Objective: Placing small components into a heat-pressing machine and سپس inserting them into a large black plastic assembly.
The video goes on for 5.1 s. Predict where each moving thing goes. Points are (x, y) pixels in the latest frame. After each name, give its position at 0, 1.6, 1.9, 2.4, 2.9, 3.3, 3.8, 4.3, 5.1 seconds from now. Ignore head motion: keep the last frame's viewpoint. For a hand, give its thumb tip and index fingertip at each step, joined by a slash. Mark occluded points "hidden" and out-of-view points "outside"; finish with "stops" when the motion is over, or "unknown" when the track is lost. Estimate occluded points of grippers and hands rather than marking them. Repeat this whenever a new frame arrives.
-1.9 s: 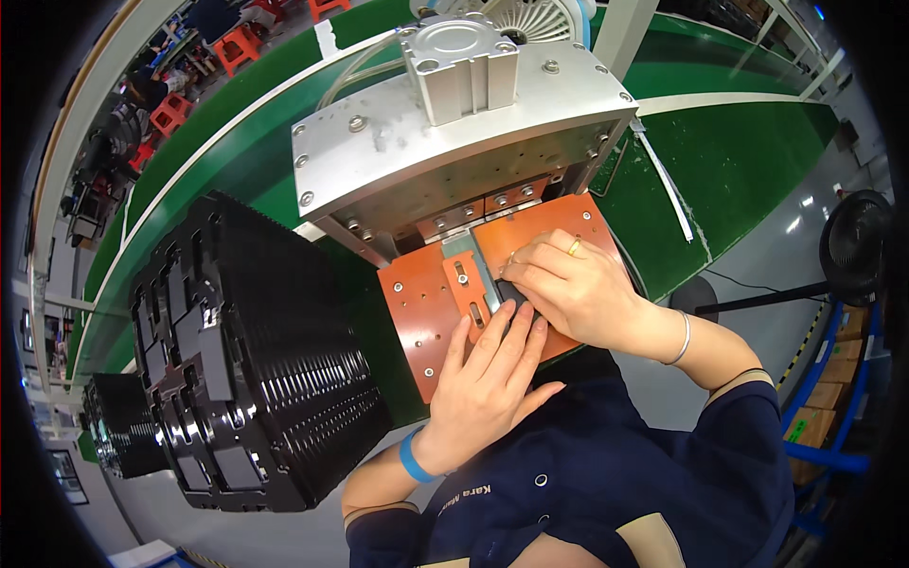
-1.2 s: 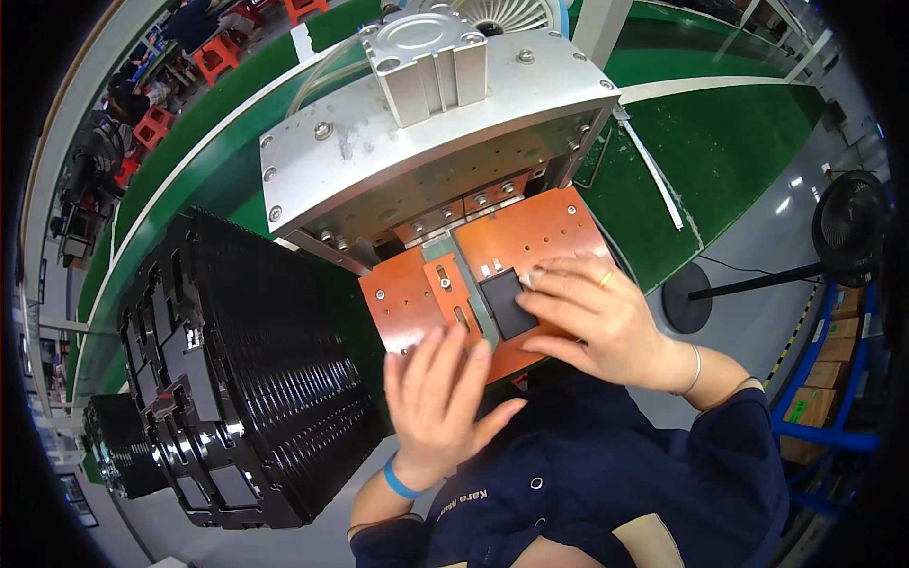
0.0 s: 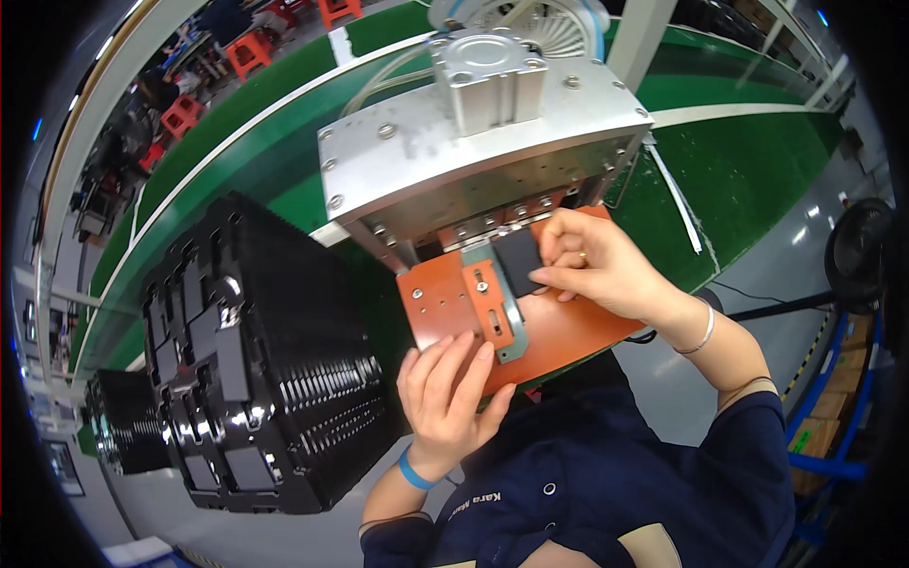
flat black battery cell: (232, 365) hidden hidden (546, 411) (534, 446) (556, 343) (546, 325) (531, 321) (527, 316)
left hand: (507, 384)/(480, 346) (426, 424)/(441, 406) (534, 385)/(557, 392) (550, 408)/(562, 388) (548, 439)/(540, 378) (470, 396)/(414, 357) (495, 399)/(487, 387) (564, 404)/(552, 351) (563, 392)/(550, 346)
right hand: (538, 282)/(550, 263) (422, 276)/(414, 272) (432, 275)/(421, 272) (434, 288)/(418, 286) (557, 430)/(555, 416) (586, 333)/(590, 339) (568, 345)/(571, 321) (549, 317)/(536, 293) (550, 314)/(530, 292)

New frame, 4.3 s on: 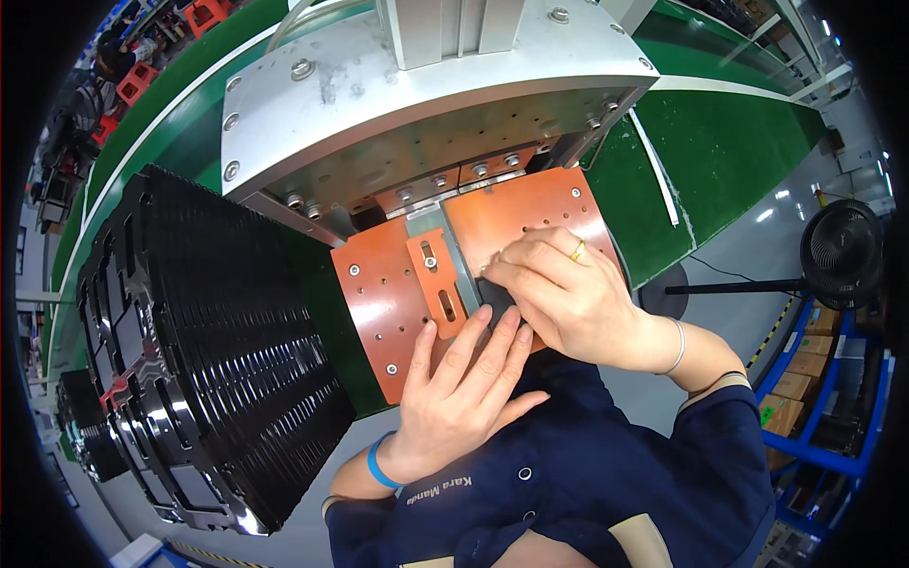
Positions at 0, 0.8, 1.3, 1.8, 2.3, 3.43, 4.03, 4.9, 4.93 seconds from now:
flat black battery cell: hidden hidden hidden hidden hidden (127, 443) (127, 443) (114, 433) (111, 432)
flat black battery cell: (496, 300) (491, 293) (499, 301) (472, 231) (473, 227) (159, 439) hidden hidden hidden
black plastic tray: (128, 369) (128, 369) (128, 369) (128, 369) (128, 369) (128, 369) (155, 323) (146, 336) (143, 334)
left hand: (531, 387)/(519, 331) (530, 374)/(516, 324) (477, 376)/(427, 324) (472, 369)/(434, 323) (471, 376)/(439, 330) (407, 486)/(410, 486) (153, 485)/(148, 477) (145, 492)/(136, 469) (137, 484)/(130, 460)
right hand: (516, 292)/(501, 265) (517, 288)/(494, 263) (526, 359)/(530, 326) (494, 270)/(497, 245) (503, 294)/(493, 268) (187, 431)/(166, 395) outside unknown

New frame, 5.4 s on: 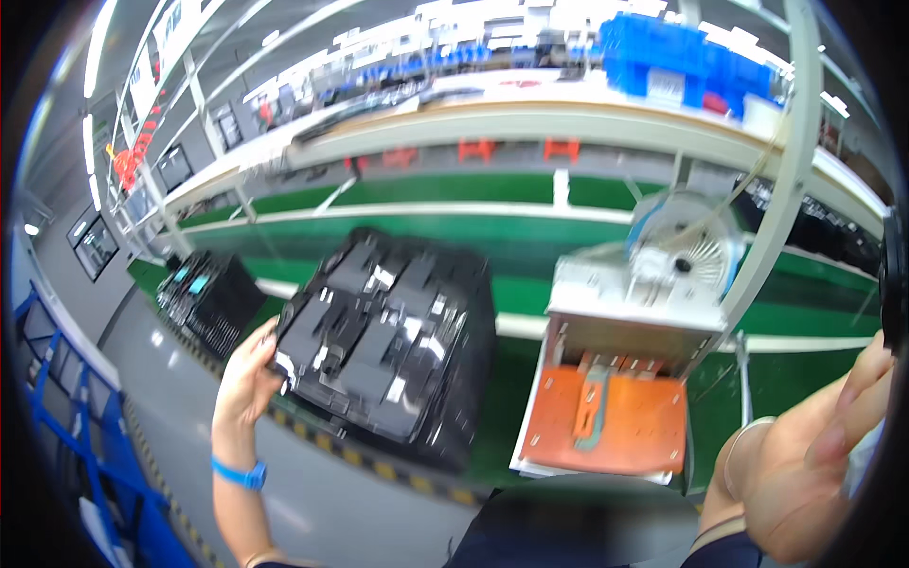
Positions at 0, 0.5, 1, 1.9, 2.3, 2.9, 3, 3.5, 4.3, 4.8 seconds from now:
flat black battery cell: (307, 321) (240, 279) hidden hidden hidden hidden hidden hidden hidden hidden
flat black battery cell: (374, 342) (272, 292) hidden hidden hidden hidden hidden hidden hidden hidden
black plastic tray: (366, 315) (288, 260) (315, 330) (320, 330) (314, 320) hidden hidden hidden hidden hidden
flat black battery cell: hidden (419, 278) (419, 278) (419, 278) (419, 278) (424, 288) (424, 290) (457, 276) (616, 422) (611, 425)
flat black battery cell: hidden (363, 273) (363, 273) (363, 273) (363, 273) (369, 272) (374, 271) (415, 251) (455, 279) (455, 279)
left hand: (273, 336)/(285, 311) (214, 305)/(222, 291) (268, 352)/(270, 345) (276, 357)/(274, 350) (268, 361)/(264, 357) (379, 277)/(363, 260) (381, 278)/(366, 263) (407, 250)/(404, 249) (548, 485)/(592, 449) (537, 489)/(601, 446)
right hand: (703, 531)/(821, 456) (586, 448)/(601, 426) (532, 388)/(517, 375) (493, 359)/(491, 352) (506, 353)/(508, 344) (431, 275)/(435, 271) (429, 278)/(435, 274) (490, 296)/(483, 284) (623, 423)/(624, 409) (618, 427)/(618, 403)

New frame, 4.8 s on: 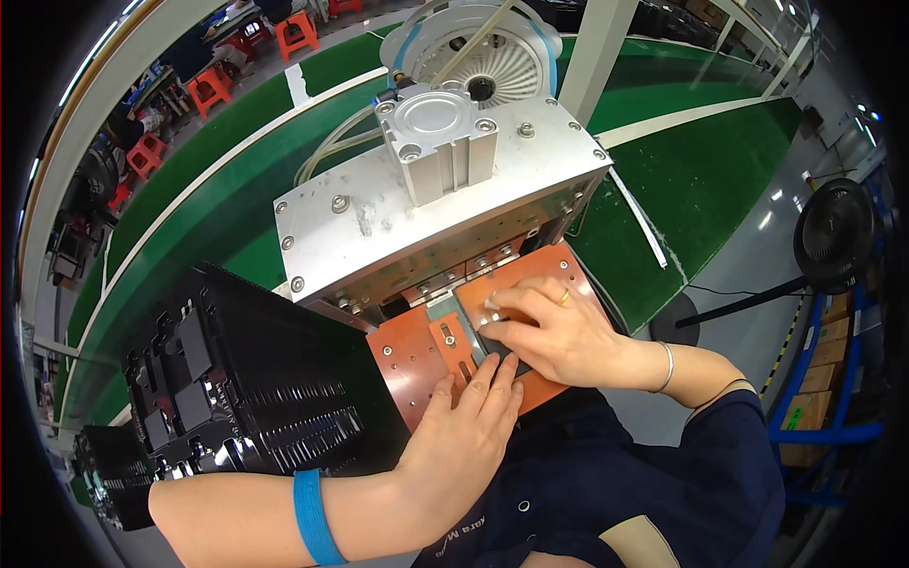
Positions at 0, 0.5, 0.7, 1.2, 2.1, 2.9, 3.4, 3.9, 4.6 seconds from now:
flat black battery cell: (503, 349) (502, 347) (505, 347) (497, 340) (477, 302) (488, 312) (525, 304) (101, 307) (148, 362)
flat black battery cell: (193, 345) (193, 345) (193, 345) (193, 345) (193, 345) (193, 345) (193, 345) (193, 345) (254, 377)
left hand: (478, 459)/(509, 381) (484, 457)/(496, 375) (482, 451)/(490, 370) (478, 449)/(489, 368) (473, 431)/(481, 343) (500, 410)/(498, 374) (510, 350)/(468, 358) (109, 316)/(114, 326) (137, 365)/(129, 339)
right hand: (512, 341)/(493, 320) (531, 406)/(523, 374) (529, 386)/(519, 360) (524, 390)/(513, 361) (501, 335)/(495, 311) (498, 340)/(501, 306) (533, 310)/(551, 291) (390, 393)/(358, 370) (286, 356)/(251, 354)

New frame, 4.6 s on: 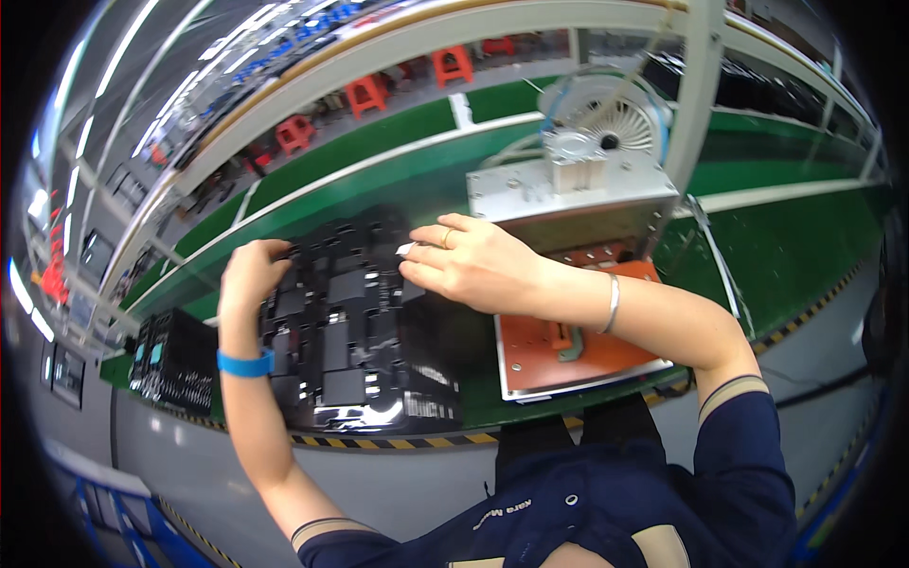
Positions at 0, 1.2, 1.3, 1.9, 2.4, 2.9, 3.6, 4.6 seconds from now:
flat black battery cell: (412, 277) (588, 330) (588, 329) (589, 322) (581, 297) (584, 298) (321, 237) (338, 258)
flat black battery cell: (335, 345) (335, 345) (335, 345) (335, 345) (335, 345) (335, 345) (335, 345) (340, 368)
left hand: (283, 263)/(283, 243) (548, 408)/(580, 347) (548, 408)/(579, 348) (551, 406)/(581, 341) (554, 392)/(575, 325) (581, 371)/(590, 333) (323, 232)/(318, 250) (288, 359)/(264, 359)
right hand: (439, 275)/(415, 263) (594, 320)/(587, 304) (596, 320)/(588, 301) (603, 352)/(603, 328) (597, 326)/(594, 310) (596, 303)/(601, 288) (522, 327)/(525, 321) (349, 352)/(349, 343)

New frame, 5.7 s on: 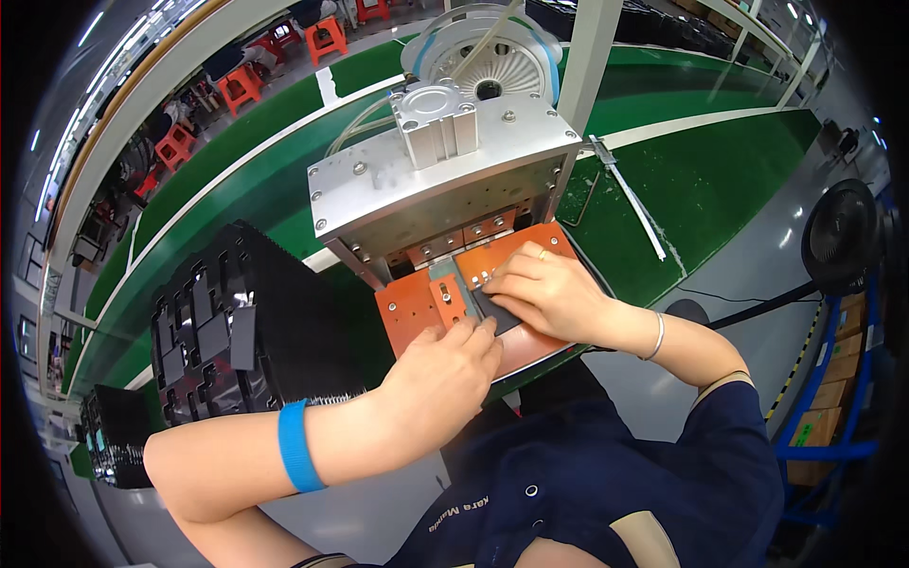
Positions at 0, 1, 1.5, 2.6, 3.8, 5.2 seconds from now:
flat black battery cell: (496, 311) (500, 315) (496, 314) (483, 278) (141, 369) hidden
flat black battery cell: (243, 338) (243, 338) (243, 338) hidden (245, 338) (493, 302)
left hand: (467, 403)/(487, 343) (476, 408)/(490, 333) (476, 407)/(488, 333) (467, 389)/(473, 316) (131, 370)/(136, 383) (468, 394)/(484, 318)
right hand: (504, 297)/(495, 287) (504, 300)/(484, 287) (512, 303)/(504, 274) (504, 313)/(499, 296) (298, 319)/(251, 317) (494, 290)/(482, 274)

